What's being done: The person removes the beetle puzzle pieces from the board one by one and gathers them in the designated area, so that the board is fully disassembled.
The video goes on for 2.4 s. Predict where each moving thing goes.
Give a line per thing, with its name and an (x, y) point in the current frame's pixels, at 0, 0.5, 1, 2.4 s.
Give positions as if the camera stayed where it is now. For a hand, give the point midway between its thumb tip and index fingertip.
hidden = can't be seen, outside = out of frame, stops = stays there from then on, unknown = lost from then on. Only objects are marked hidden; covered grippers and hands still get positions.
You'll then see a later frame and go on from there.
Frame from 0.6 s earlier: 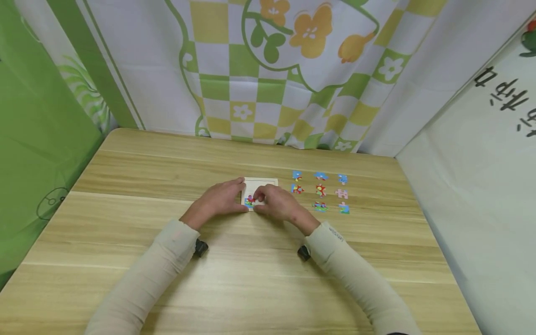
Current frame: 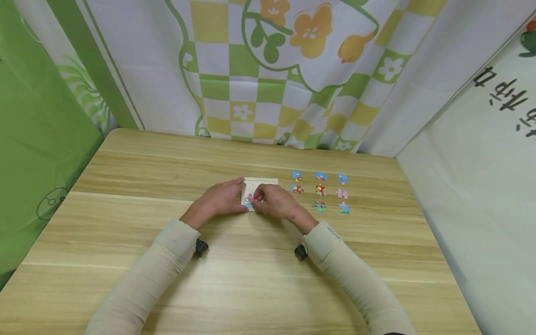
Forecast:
colorful flower puzzle piece: (249, 200) (249, 200) (249, 200) (292, 205)
right hand: (257, 201) (259, 199) (260, 199) (301, 201)

